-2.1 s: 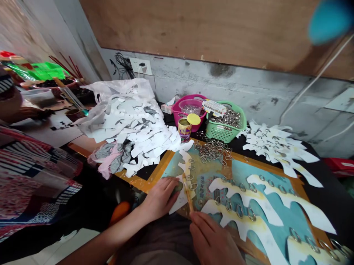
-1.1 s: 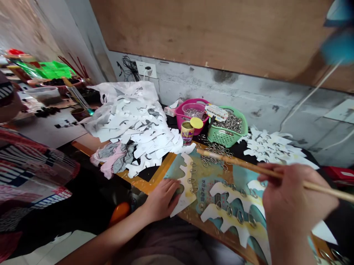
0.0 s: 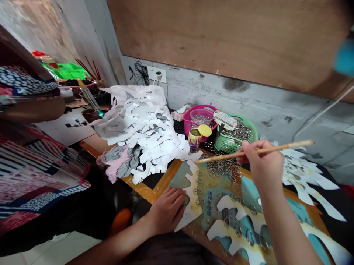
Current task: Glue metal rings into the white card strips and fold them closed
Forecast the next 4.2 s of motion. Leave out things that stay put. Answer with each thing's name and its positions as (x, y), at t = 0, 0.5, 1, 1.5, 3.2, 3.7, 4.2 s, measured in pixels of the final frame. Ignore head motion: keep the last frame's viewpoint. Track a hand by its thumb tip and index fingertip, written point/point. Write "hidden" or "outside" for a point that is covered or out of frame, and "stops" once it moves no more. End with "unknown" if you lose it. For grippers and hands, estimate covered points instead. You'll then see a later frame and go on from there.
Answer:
wooden glue brush: (256, 152) (242, 192) (233, 196) (232, 197) hidden outside outside
left hand: (183, 207)/(188, 202) (184, 207)/(189, 203) (184, 207)/(189, 203) (184, 207)/(189, 203) (198, 172)/(199, 164) (242, 205)/(244, 206) (245, 226)/(240, 225)
right hand: (243, 142)/(248, 150) (224, 181)/(223, 180) (219, 184)/(216, 182) (221, 189)/(215, 189) unknown

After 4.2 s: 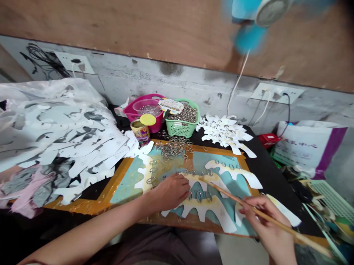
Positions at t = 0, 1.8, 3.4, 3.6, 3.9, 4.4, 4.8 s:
wooden glue brush: (256, 211) hidden (310, 222) (347, 211) (225, 154) (145, 131) (145, 132)
left hand: (190, 193)/(188, 194) (190, 170)/(197, 168) unknown

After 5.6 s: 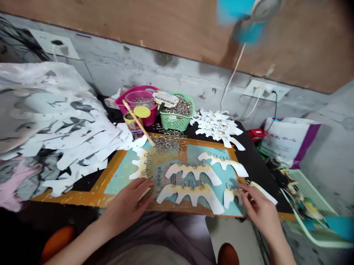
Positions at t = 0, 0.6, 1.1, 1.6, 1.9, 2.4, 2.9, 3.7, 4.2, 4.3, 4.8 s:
white card strip with rings: (247, 191) (251, 194) (253, 191) (256, 189) (255, 186) (250, 183) (248, 182) (247, 182) (243, 183) (242, 182) (245, 184)
left hand: (152, 195)/(157, 187) (221, 187)/(222, 189) (224, 188)/(224, 191) (229, 190)/(229, 182) (228, 187)/(226, 182) (229, 185)/(226, 181) (226, 183)/(227, 180) (227, 183)/(227, 176) (223, 179)/(227, 173) (222, 178)/(227, 172) (221, 166)/(222, 170)
right hand: (242, 195)/(239, 187) (228, 203)/(224, 197) (231, 202)/(232, 195) unknown

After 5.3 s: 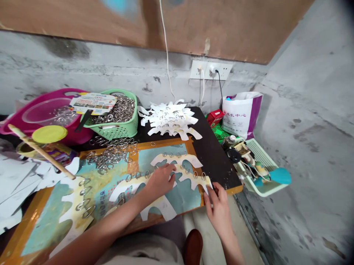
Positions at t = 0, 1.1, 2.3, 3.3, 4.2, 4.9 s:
white card strip with rings: (198, 180) (216, 186) (215, 180) stops
left hand: (172, 175)/(176, 172) (157, 160)/(158, 157) (156, 155)/(158, 150) (156, 160)/(156, 149) (157, 156)/(158, 158) (155, 157)/(159, 159)
right hand: (207, 195)/(206, 187) (229, 180)/(231, 179) (165, 149)/(163, 149) (162, 154)/(160, 155) (165, 155)/(159, 155) (162, 158)/(159, 160)

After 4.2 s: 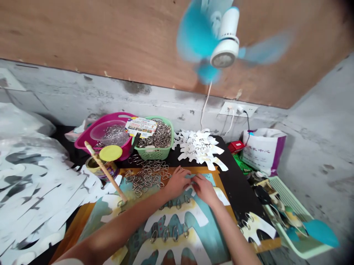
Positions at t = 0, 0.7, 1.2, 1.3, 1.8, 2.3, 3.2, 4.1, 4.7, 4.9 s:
right hand: (197, 184)/(191, 183) (195, 187)/(191, 188) (196, 187)/(191, 189) (196, 188)/(191, 190) (197, 185)/(191, 185) (199, 189)/(192, 187) (198, 192)/(194, 180) (197, 195)/(191, 189) stops

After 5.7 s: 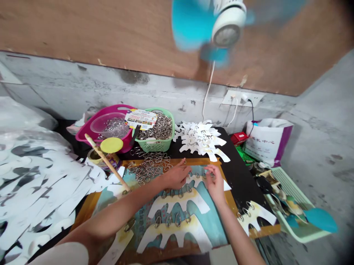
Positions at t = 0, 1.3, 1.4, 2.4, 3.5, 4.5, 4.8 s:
white card strip with rings: (200, 180) (201, 179) (200, 178) (195, 178) (205, 172) (203, 164) (209, 166)
left hand: (184, 178)/(192, 175) (187, 180)/(189, 181) (187, 183)/(189, 182) (194, 174)/(193, 187) (197, 177)/(202, 176) (203, 167)/(193, 168) (196, 167)/(198, 167)
right hand: (207, 175)/(204, 167) (197, 182)/(192, 180) (200, 178)/(196, 177) (202, 176)/(202, 179) (211, 168)/(213, 175) (214, 165)/(210, 163) (219, 166)/(217, 170)

